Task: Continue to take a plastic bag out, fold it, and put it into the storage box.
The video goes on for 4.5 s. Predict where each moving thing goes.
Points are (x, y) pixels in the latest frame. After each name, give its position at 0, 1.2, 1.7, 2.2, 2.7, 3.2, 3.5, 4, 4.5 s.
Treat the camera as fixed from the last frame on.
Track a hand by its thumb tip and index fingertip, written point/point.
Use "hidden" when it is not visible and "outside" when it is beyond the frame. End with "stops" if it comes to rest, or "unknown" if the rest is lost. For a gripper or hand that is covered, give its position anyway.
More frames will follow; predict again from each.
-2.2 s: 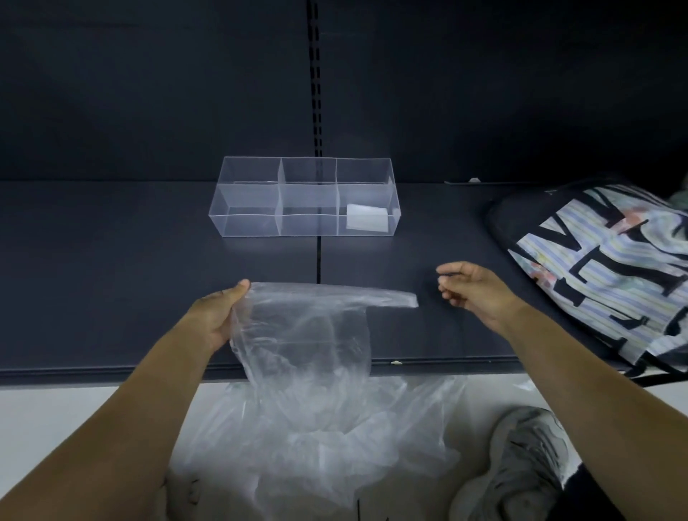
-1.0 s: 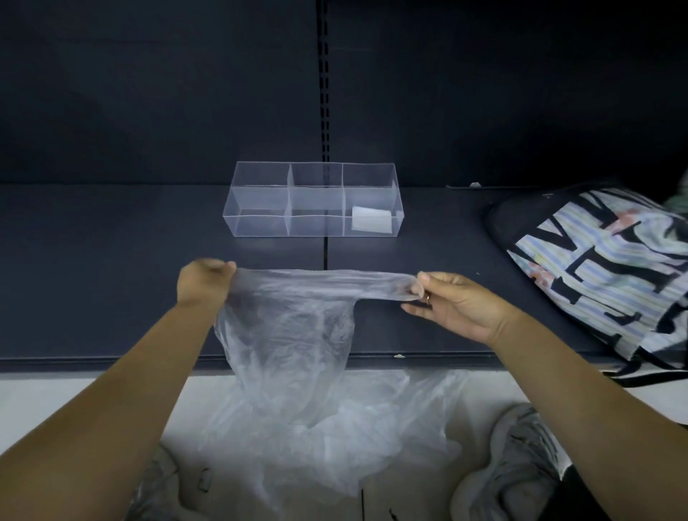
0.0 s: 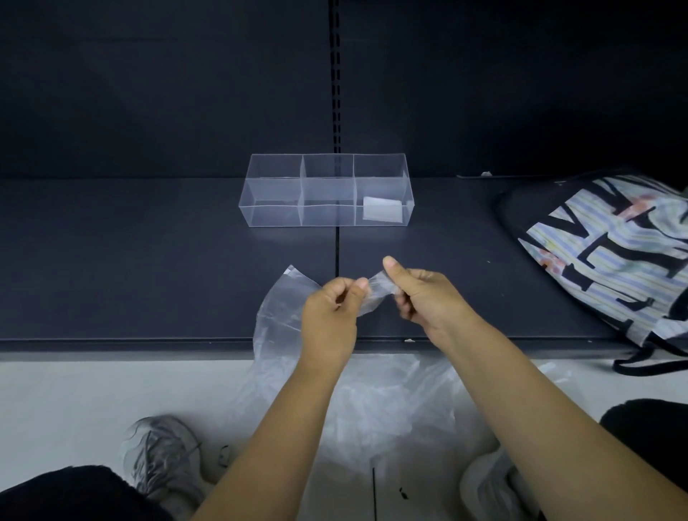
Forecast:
clear plastic bag: (286, 325) (330, 331) (350, 312) (364, 304) (354, 291) (346, 293) (349, 294) (349, 296) (373, 300)
left hand: (363, 278)/(370, 297) (307, 296)/(294, 278) (314, 308)/(292, 275) (347, 280)/(337, 250) (310, 255)/(304, 252) (313, 330)/(326, 350) (314, 328)/(314, 335) (281, 325)/(283, 338) (306, 314)/(312, 308)
right hand: (380, 257)/(388, 286) (420, 291)/(415, 299) (447, 266)/(477, 288) (461, 272)/(459, 262) (438, 262)/(424, 271) (375, 350)/(376, 350) (404, 327)/(405, 336) (451, 323)/(464, 319) (499, 320)/(512, 297)

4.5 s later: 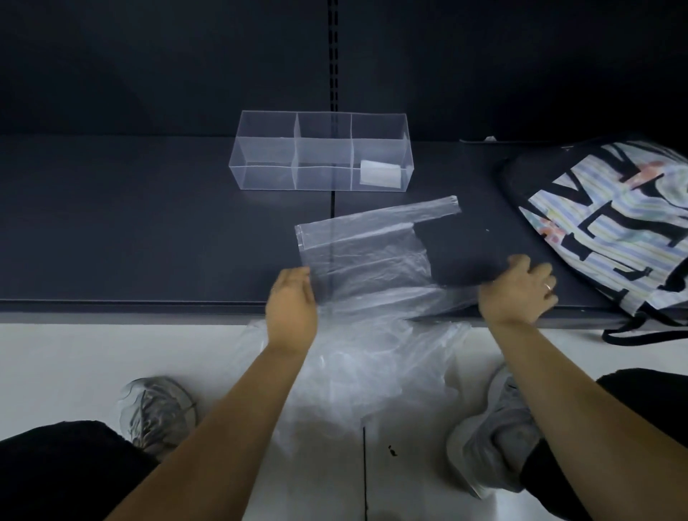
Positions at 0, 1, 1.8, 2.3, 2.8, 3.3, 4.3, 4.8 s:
clear plastic bag: (368, 266) (361, 259) (359, 255) (331, 254) (336, 245) (337, 246) (338, 242) (352, 254)
left hand: (299, 279)/(305, 273) (333, 245)/(318, 217) (310, 329)/(328, 303) (277, 261)/(277, 263) (277, 217)/(272, 235) (314, 236)/(310, 214) (353, 284)/(343, 245) (325, 306)/(339, 286)
right hand: (495, 288)/(509, 265) (343, 244)/(350, 216) (351, 333)/(351, 295) (429, 264)/(434, 273) (427, 220)/(431, 231) (423, 219)/(426, 205) (384, 268)/(384, 267) (380, 298)/(387, 259)

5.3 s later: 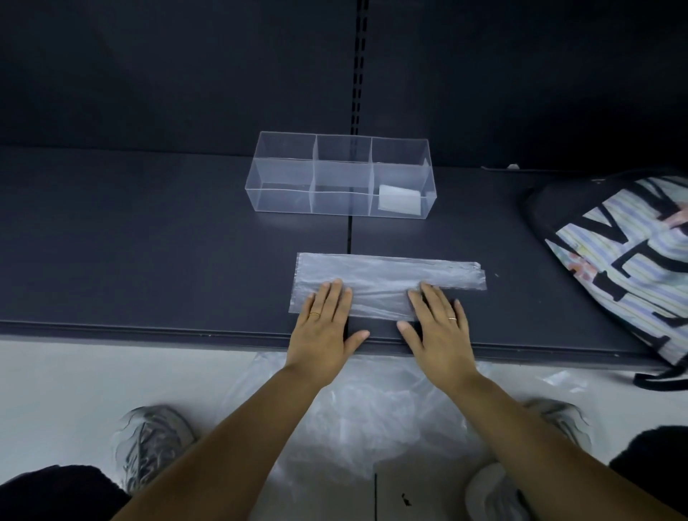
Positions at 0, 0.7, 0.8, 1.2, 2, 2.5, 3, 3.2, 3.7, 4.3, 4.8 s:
clear plastic bag: (371, 285) (370, 284) (371, 284) (368, 283) (370, 280) (367, 279) (371, 279) (379, 278) (380, 278) (380, 303) (371, 299)
left hand: (365, 327)/(347, 283) (366, 298)/(340, 260) (367, 300)/(339, 260) (370, 299)/(337, 260) (368, 295)/(372, 300) (268, 271)/(275, 255) (381, 312)/(368, 275) (382, 311)/(368, 274) (383, 311)/(368, 273) (441, 306)/(445, 290) (372, 283)/(384, 281)
right hand: (402, 320)/(411, 289) (474, 259)/(481, 268) (472, 256)/(479, 264) (408, 325)/(412, 308) (401, 298)/(396, 289) (406, 269)/(413, 282) (368, 290)/(365, 262) (423, 289)/(430, 256) (457, 264)/(460, 268) (448, 283)/(454, 293) (396, 317)/(400, 314)

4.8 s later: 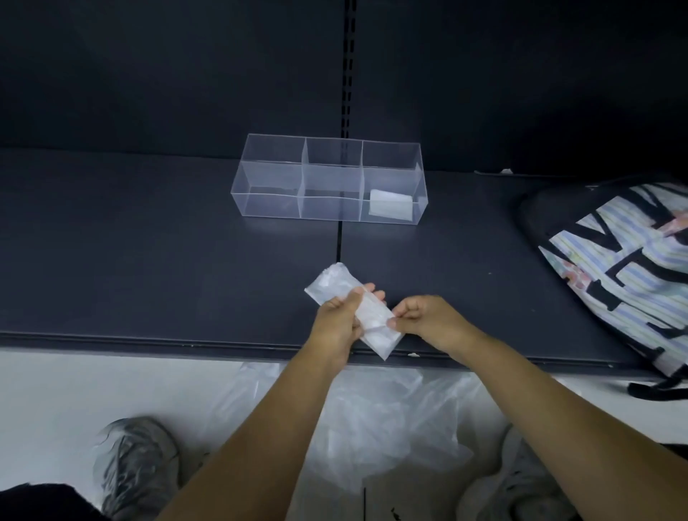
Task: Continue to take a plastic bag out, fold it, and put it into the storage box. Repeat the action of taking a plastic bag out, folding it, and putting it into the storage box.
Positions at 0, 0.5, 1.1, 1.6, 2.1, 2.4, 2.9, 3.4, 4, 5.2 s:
clear plastic bag: (360, 308) (360, 311) (364, 305) (358, 305) (361, 303) (360, 303) (359, 305) (388, 190) (384, 202) (390, 204)
left hand: (361, 292)/(374, 290) (368, 313)/(364, 290) (364, 309)/(363, 328) (332, 280)/(329, 268) (367, 319)/(354, 275) (371, 319)/(347, 272) (371, 314)/(351, 256) (327, 289)/(315, 274) (327, 291)/(315, 274) (448, 411)/(432, 349)
right hand: (386, 327)/(390, 324) (389, 327)/(392, 322) (387, 329)/(385, 295) (371, 313)/(376, 308) (373, 311)/(388, 305) (373, 302)/(379, 307) (367, 302)/(369, 279) (402, 188)/(404, 181) (384, 183)/(404, 205) (453, 249)/(463, 279)

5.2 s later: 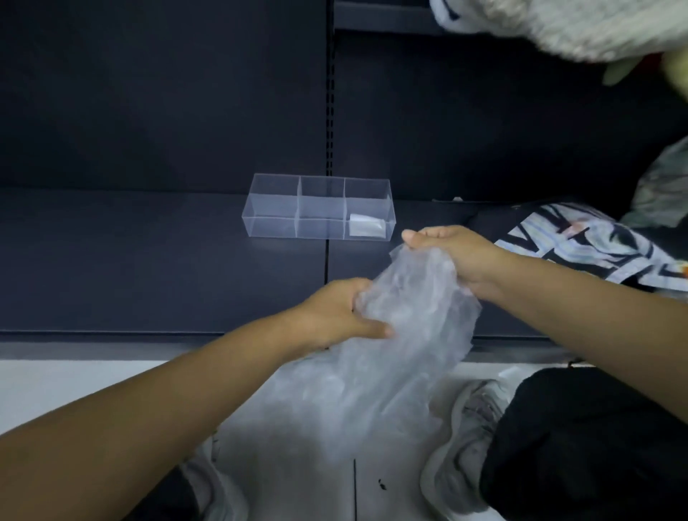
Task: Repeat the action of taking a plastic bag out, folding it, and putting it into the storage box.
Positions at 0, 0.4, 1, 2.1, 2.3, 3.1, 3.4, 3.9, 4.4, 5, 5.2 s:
clear plastic bag: (414, 317) (365, 317) (345, 252) (348, 291) (350, 294) (337, 294) (328, 300) (311, 301) (343, 293) (334, 272) (335, 273)
left hand: (398, 332)/(390, 304) (360, 287)/(356, 307) (217, 155)/(223, 161) (356, 282)/(345, 246) (334, 275)/(336, 278) (322, 252)/(321, 245) (299, 244)/(299, 251) (271, 252)/(276, 255) (268, 247)/(270, 259) (297, 294)/(296, 301) (287, 286)/(284, 294)
right hand: (397, 235)/(405, 253) (400, 325)/(352, 261) (376, 219)/(372, 235) (378, 241)/(367, 266) (394, 231)/(399, 264) (354, 237)/(359, 251) (375, 247)/(385, 261) (380, 265)/(382, 260) (420, 239)/(423, 242) (396, 296)/(395, 301) (417, 289)/(412, 307)

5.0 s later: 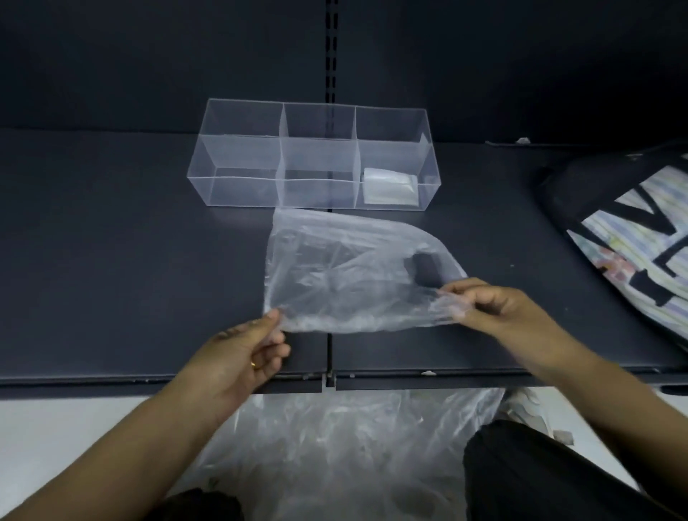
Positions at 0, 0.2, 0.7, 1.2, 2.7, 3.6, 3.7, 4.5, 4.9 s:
clear plastic bag: (344, 274) (346, 275) (361, 286) (352, 282) (366, 277) (342, 282) (343, 287) (349, 281) (349, 286)
left hand: (284, 310)/(283, 320) (267, 297)/(263, 308) (269, 311)/(267, 329) (296, 325)/(270, 358) (286, 344)/(286, 355) (273, 287)/(249, 318) (276, 286)/(252, 332) (276, 336)/(260, 365) (285, 345)/(274, 369)
right hand: (449, 318)/(446, 324) (492, 314)/(470, 329) (512, 313)/(500, 304) (531, 307)/(522, 304) (523, 305)/(517, 305) (537, 311)/(519, 310) (523, 296)/(515, 313) (518, 315)/(512, 322) (500, 324)/(503, 310)

